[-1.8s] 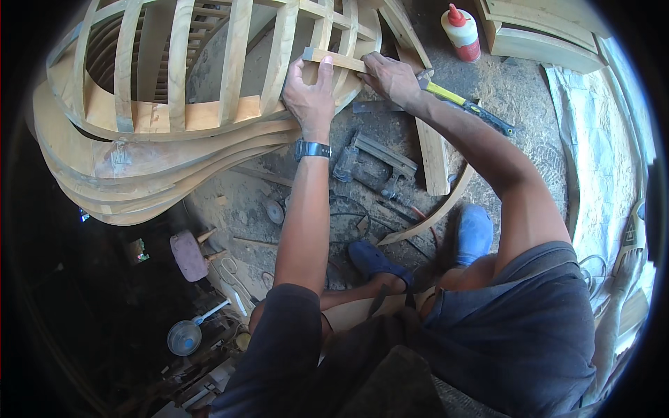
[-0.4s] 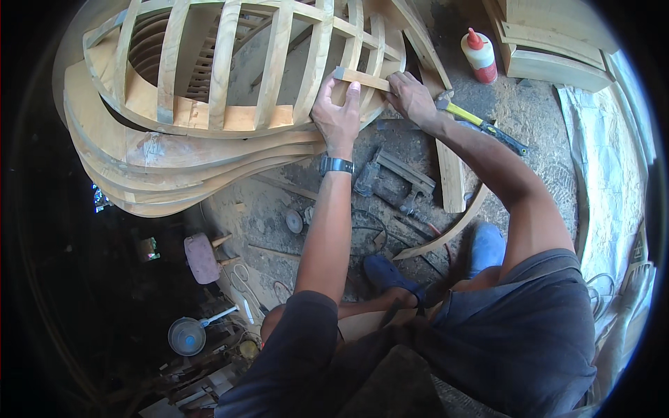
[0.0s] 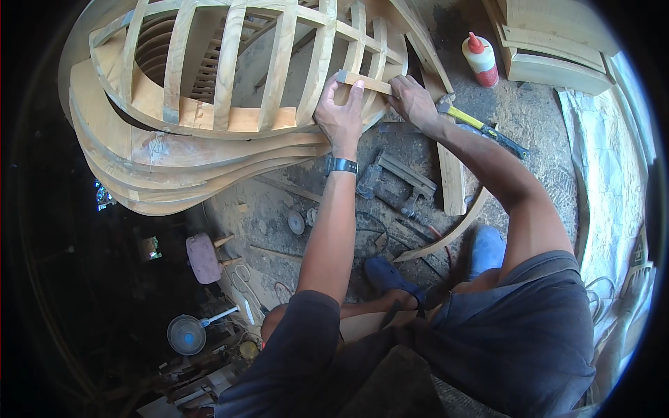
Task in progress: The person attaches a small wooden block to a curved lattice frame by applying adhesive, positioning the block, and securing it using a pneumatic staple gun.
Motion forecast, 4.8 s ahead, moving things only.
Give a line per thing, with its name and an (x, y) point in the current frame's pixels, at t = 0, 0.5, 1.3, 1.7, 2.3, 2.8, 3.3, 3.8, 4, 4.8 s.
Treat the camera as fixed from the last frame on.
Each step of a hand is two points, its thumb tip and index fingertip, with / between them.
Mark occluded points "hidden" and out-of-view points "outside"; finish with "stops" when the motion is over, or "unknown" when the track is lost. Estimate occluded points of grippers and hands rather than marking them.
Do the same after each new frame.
short curved wooden strip: (367, 83) (362, 81) (359, 78) (353, 77) (349, 77) (349, 76) (363, 67) (427, 167) (428, 187) (435, 188)
left hand: (361, 82)/(343, 77) (354, 80)/(341, 79) (349, 79)/(341, 78) (342, 78)/(335, 78) (338, 77)/(338, 80) (338, 77)/(337, 81) (344, 81)/(336, 78) (388, 104)/(374, 82) (385, 93)/(362, 76) (376, 88)/(366, 94)
right hand: (388, 97)/(393, 89) (386, 96)/(390, 87) (385, 92)/(389, 85) (386, 97)/(385, 84) (386, 94)/(383, 82) (386, 95)/(383, 83) (387, 88)/(392, 79) (458, 186)/(459, 179) (452, 198)/(451, 193) (375, 101)/(375, 87)

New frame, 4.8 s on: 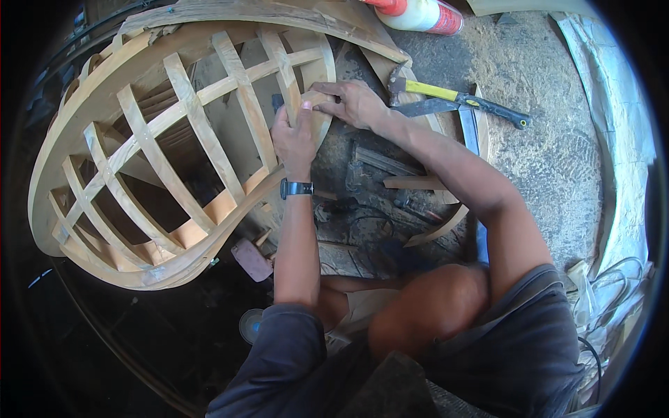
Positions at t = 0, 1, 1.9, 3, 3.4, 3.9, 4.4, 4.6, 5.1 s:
claw hammer with yellow and black handle: (458, 97) (458, 97) (405, 88) (363, 89) (364, 84) (363, 89) (361, 88) stops
left hand: (306, 100)/(304, 105) (295, 103)/(294, 99) (322, 91)/(308, 94) (320, 94)/(309, 93) (323, 97)/(308, 96) (322, 96)/(307, 98) (304, 92)/(303, 98) (312, 92)/(305, 94) (315, 101)/(304, 95)
right hand: (318, 107)/(313, 87) (319, 105)/(302, 82) (406, 93)/(393, 75) (360, 83)/(343, 61) (358, 79)/(343, 55) (359, 87)/(343, 65) (356, 85)/(335, 63) stops

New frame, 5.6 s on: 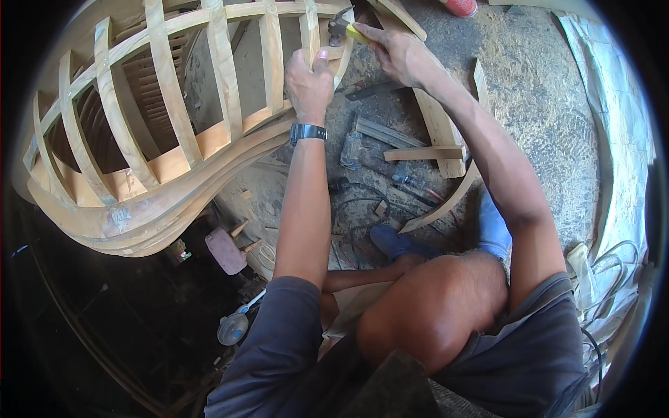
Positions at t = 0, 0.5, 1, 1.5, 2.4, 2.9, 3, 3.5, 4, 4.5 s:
short curved wooden strip: (422, 154) (422, 154) (422, 154) (422, 154) (422, 154) (422, 154) (422, 154) (422, 154) (422, 154) (344, 56)
claw hammer with yellow and black handle: (376, 44) (380, 37) (374, 47) (370, 51) (496, 103) (526, 104) (528, 105) stops
left hand: (323, 52)/(313, 53) (324, 51)/(313, 53) (326, 50)/(315, 52) (327, 50)/(316, 52) (332, 63)/(299, 40) (364, 109)/(340, 89) (358, 100)/(335, 79) (368, 94)/(347, 78) (381, 128)/(373, 119) (303, 107)/(291, 100)
right hand: (376, 44)/(358, 20) (377, 42)/(360, 18) (379, 47)/(361, 22) (376, 48)/(366, 23) (494, 90)/(500, 72) (525, 90)/(533, 73) (523, 89)/(536, 71) (520, 87)/(536, 71) (451, 152)/(454, 123) (378, 74)/(370, 55)

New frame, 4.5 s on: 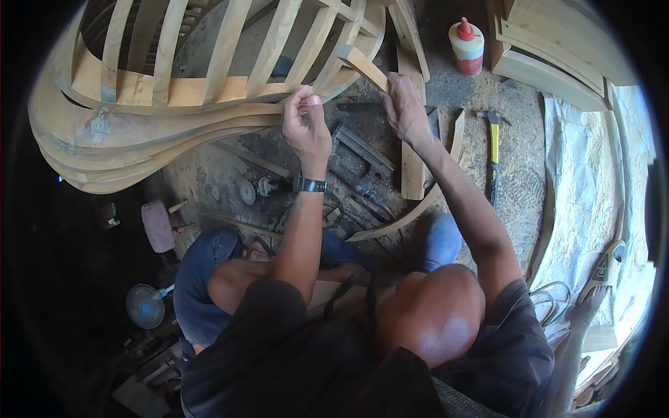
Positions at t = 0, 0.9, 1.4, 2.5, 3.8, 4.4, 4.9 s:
short curved wooden strip: (368, 69) (328, 55) (332, 56) (342, 58) (325, 54) stops
black pen: (366, 208) (366, 208) (366, 208) hidden (368, 49) (368, 48) (374, 46)
left hand: (315, 96)/(304, 87) (336, 52)/(303, 50) (341, 53)/(303, 52) (343, 55)/(307, 52) (331, 55)/(303, 53) stops
right hand: (383, 95)/(385, 77) (350, 71)/(353, 56) (358, 72)/(361, 59) (368, 222)/(367, 219) (348, 43)/(343, 47) (348, 44)/(344, 45) (351, 40)/(342, 33)

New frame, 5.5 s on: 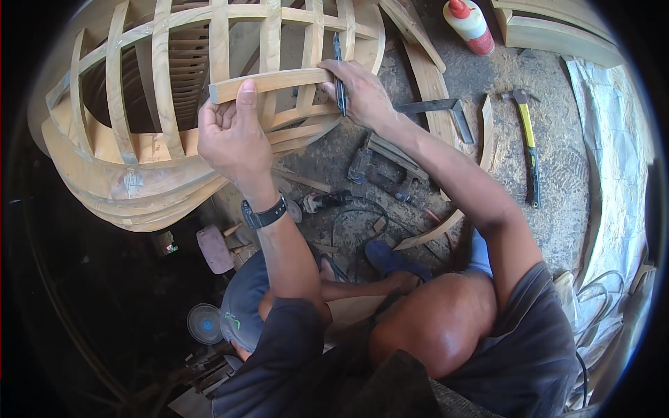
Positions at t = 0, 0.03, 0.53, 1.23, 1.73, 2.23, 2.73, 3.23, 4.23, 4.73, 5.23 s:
short curved wooden strip: (272, 82) (270, 82) (262, 81) (261, 83) (261, 85) (264, 82) (265, 79) (245, 85) (261, 87) (239, 101) (160, 109)
black pen: (339, 76) (337, 77) (329, 81) (330, 81) (326, 82) (331, 77) (372, 55) (270, 54) (363, 74) (376, 113) (258, 97)
left hand: (248, 82)/(234, 90) (249, 81)/(234, 89) (230, 85)/(211, 89) (242, 84)/(209, 85) (255, 83)/(207, 86) (259, 78)/(209, 83) (261, 78)/(212, 82) (259, 77)/(209, 83) (256, 85)/(210, 91) (215, 109)/(191, 106) (111, 126)/(108, 124)
right hand: (321, 91)/(322, 64) (319, 90)/(320, 65) (320, 85)/(321, 65) (327, 87)/(320, 65) (321, 87)/(318, 67) (321, 87)/(324, 64) (343, 52)/(333, 33) (245, 72)/(241, 67) (343, 71)/(336, 64) (353, 119)/(351, 94) (242, 109)/(236, 84)

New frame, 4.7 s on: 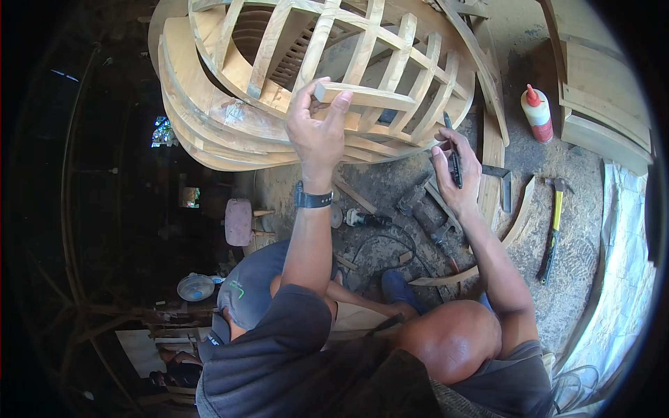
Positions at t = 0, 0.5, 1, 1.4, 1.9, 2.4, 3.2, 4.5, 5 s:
short curved wooden strip: (366, 96) (302, 67) (301, 67) (301, 67) (302, 68) (302, 64) (280, 67) (401, 242) (365, 230)
black pen: (454, 154) (378, 101) (377, 101) (376, 101) (378, 101) (442, 225) (430, 288) hidden hidden
left hand: (348, 92)/(327, 80) (257, 53)/(246, 52) (260, 52)/(244, 49) (260, 52)/(244, 49) (257, 52)/(247, 52) (259, 48)/(253, 50) (237, 52)/(233, 55) (376, 247)/(380, 245) (343, 220)/(345, 211)
right hand: (436, 151)/(442, 132) (362, 104)/(368, 83) (363, 98)/(368, 82) (363, 98)/(367, 83) (364, 100)/(368, 83) (438, 227)/(436, 211) (431, 284)/(424, 273) (471, 268)/(470, 257) (448, 217)/(450, 206)

